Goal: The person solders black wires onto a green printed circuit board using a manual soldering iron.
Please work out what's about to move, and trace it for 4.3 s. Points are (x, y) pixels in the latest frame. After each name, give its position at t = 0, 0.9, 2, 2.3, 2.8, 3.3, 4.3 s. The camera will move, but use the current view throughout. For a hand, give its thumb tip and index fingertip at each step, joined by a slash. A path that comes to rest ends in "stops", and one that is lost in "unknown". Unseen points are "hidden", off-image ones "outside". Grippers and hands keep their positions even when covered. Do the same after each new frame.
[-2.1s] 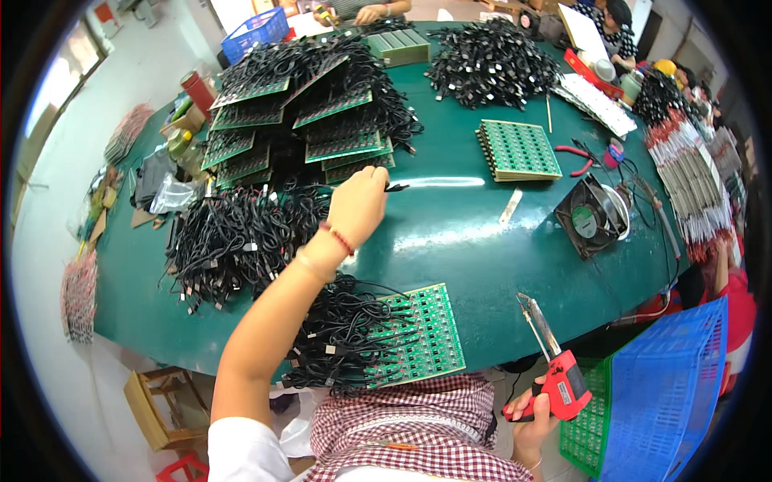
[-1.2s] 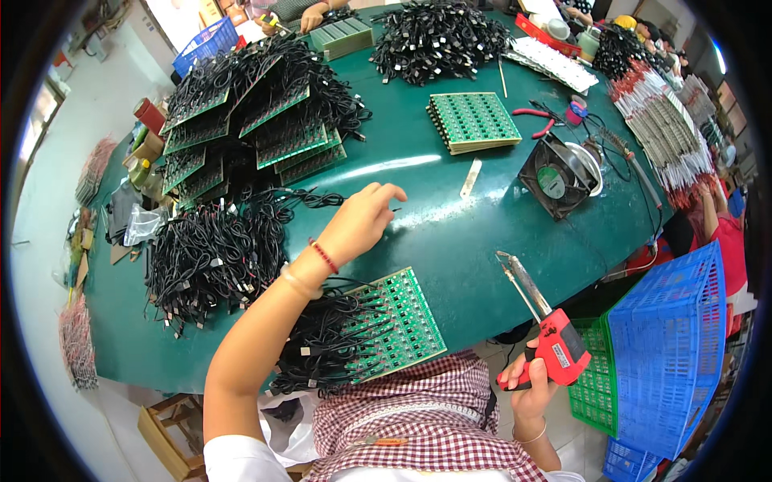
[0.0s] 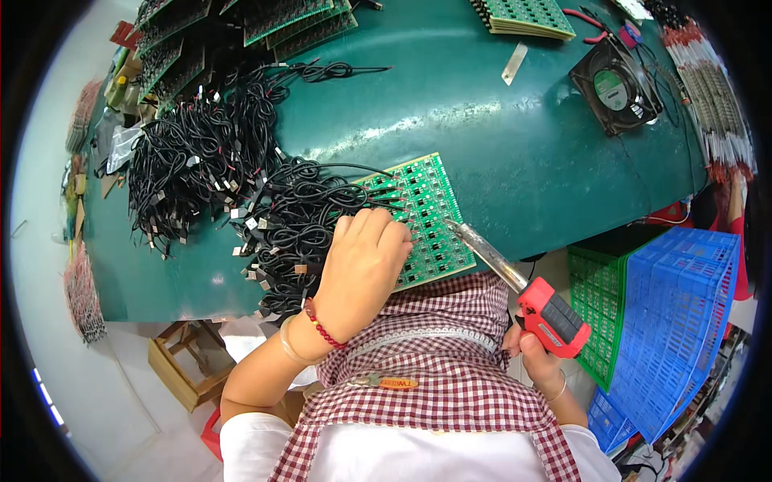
red soldering gun: (545, 311) (534, 316) (532, 324) (524, 328) (524, 329) (536, 323) (578, 302)
black USB cable: (328, 71) (328, 71) (328, 71) (328, 71) (328, 71) (328, 71) (374, 109)
left hand: (403, 246)/(403, 241) (403, 247)/(406, 240) (409, 243)/(409, 237) (410, 244)/(409, 240) (408, 245)/(408, 241) (408, 245)/(409, 241) (365, 115)/(405, 92)
right hand: (519, 338)/(516, 317) (506, 344)/(501, 338) (504, 352)/(501, 335) (497, 352)/(494, 351) (498, 353)/(495, 346) (510, 350)/(506, 323) (557, 322)/(547, 294)

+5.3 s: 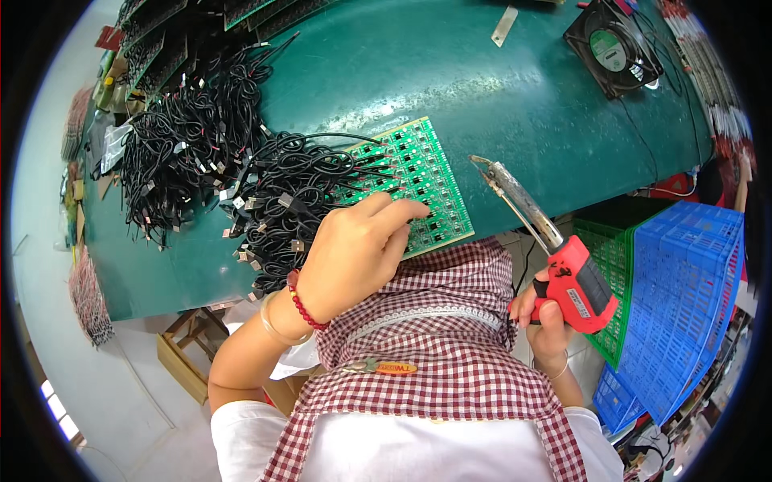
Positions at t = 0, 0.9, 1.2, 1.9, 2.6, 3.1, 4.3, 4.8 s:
red soldering gun: (577, 277) (536, 301) (536, 300) (533, 302) (533, 302) (640, 263) (573, 288) (716, 183)
left hand: (402, 227)/(422, 213) (397, 224)/(395, 223) unknown
right hand: (551, 303)/(540, 271) (509, 331)/(503, 313) (508, 331)/(502, 313) (505, 332)/(502, 306) (506, 330)/(500, 326) (611, 288)/(597, 253) (545, 319)/(535, 286) (697, 171)/(688, 160)

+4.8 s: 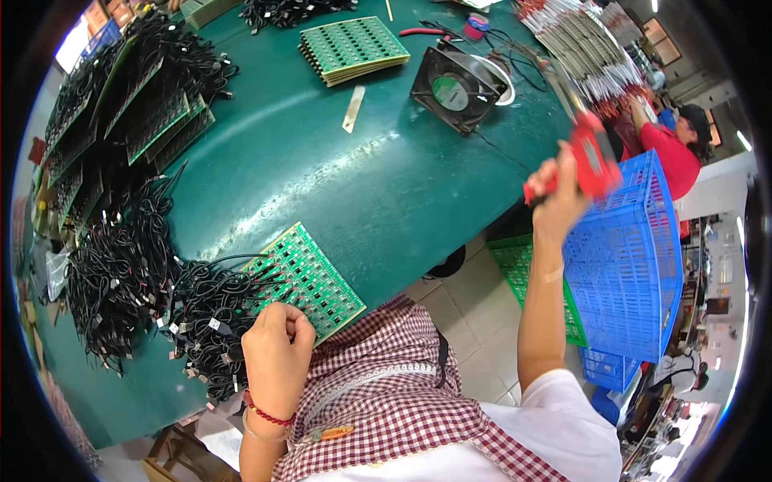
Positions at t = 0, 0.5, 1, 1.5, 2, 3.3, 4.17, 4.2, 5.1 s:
red soldering gun: (591, 154) (556, 241) (457, 333) (452, 335) (457, 335) (462, 338) (457, 343) (458, 342) (480, 299)
black USB cable: (234, 335) (244, 324) (246, 328) (248, 327) hidden (237, 326) (240, 323) (240, 324) (246, 315)
right hand: (566, 156)/(555, 150) (535, 262)/(528, 235) (437, 366)/(438, 366) (432, 369)/(434, 367) (437, 367)/(439, 369) (444, 371)/(437, 358) (435, 377)/(435, 372) (436, 378)/(434, 368) (464, 328)/(451, 305)

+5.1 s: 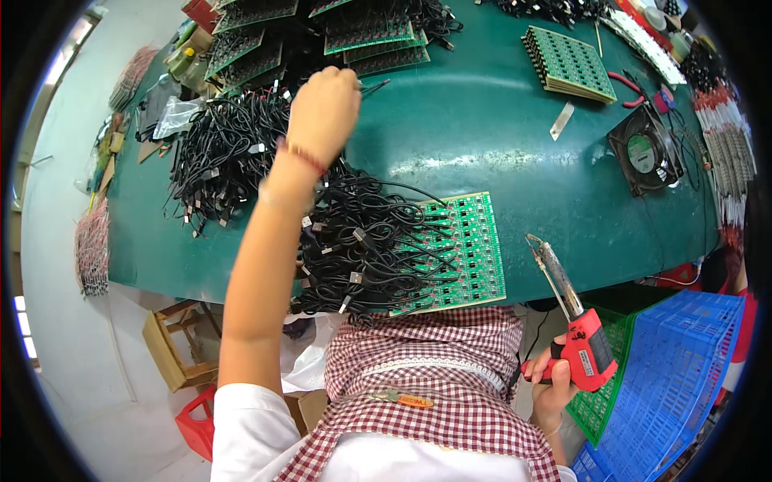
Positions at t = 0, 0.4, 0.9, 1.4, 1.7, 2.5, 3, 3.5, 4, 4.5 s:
red soldering gun: (587, 343) (590, 338) (594, 333) (594, 331) (589, 328) (587, 334) (552, 368) (544, 371) (550, 372) (547, 378)
black USB cable: (362, 92) (349, 94) (383, 113) (408, 111) (403, 168) (392, 247) (380, 262) stops
left hand: (363, 97)/(361, 96) (405, 123)/(405, 120) (419, 58)/(425, 59) (437, 103)/(464, 78) (435, 158)/(460, 138) (457, 279)/(468, 253) (449, 286)/(448, 284) stops
right hand: (564, 361)/(560, 337) (569, 355)/(564, 333) (573, 350)/(569, 327) (571, 349)/(565, 327) (567, 346)/(561, 324) (563, 354)/(556, 330) (525, 390)/(520, 381) (510, 392)/(511, 392) (517, 391)/(516, 393) (518, 397)/(513, 391)

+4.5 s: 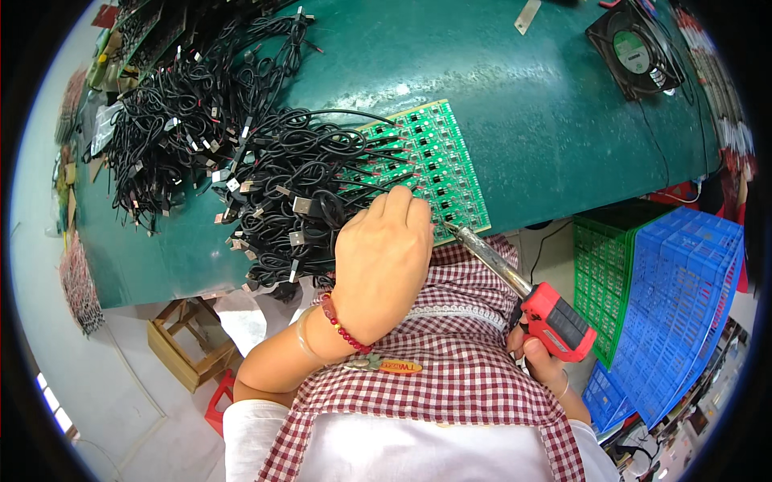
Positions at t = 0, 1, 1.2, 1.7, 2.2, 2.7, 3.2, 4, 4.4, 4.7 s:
red soldering gun: (552, 317) (548, 321) (555, 320) (553, 321) (547, 319) (557, 317) (593, 289) (618, 265) (620, 273) (614, 263)
black USB cable: (293, 47) (293, 47) (293, 47) (293, 47) (293, 47) (293, 47) (293, 47) (321, 79) (371, 99) (350, 90)
right hand: (523, 342)/(516, 335) (510, 347)/(507, 338) (524, 347)/(522, 311) (518, 347)/(511, 335) (514, 345)/(509, 339) (525, 346)/(524, 307) (568, 313)/(558, 280) (593, 285)/(585, 257) (593, 292)/(587, 262) (590, 283)/(582, 255)

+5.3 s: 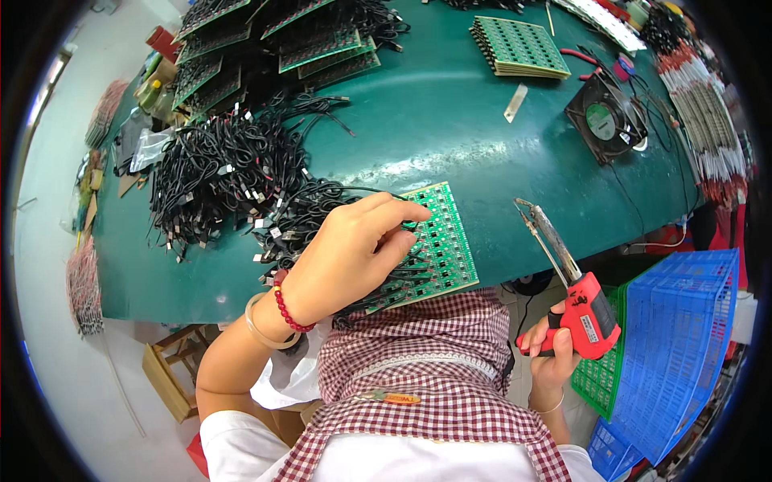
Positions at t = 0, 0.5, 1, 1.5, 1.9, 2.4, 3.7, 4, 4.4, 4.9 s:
red soldering gun: (589, 308) (581, 312) (583, 305) (581, 306) (573, 305) (566, 296) (579, 299) (571, 305) (572, 306) (563, 329)
black USB cable: (384, 241) (406, 238) (415, 246) (424, 246) hidden hidden (350, 252) (352, 250) (351, 254) (349, 276)
left hand: (404, 237)/(423, 217) (412, 244)/(430, 224) (411, 240)/(438, 227) (414, 244)/(440, 231) (410, 253)/(433, 245) (397, 259)/(430, 246) (414, 278)/(432, 263) (413, 292)/(435, 283) (417, 281)/(433, 276) (422, 290)/(430, 286)
right hand: (564, 331)/(556, 306) (562, 331)/(552, 309) (562, 325)/(553, 304) (560, 327)/(553, 305) (550, 325)/(545, 307) (542, 317)/(539, 297) (558, 319)/(545, 299) (551, 327)/(537, 307) (552, 327)/(538, 307) (543, 352)/(531, 328)

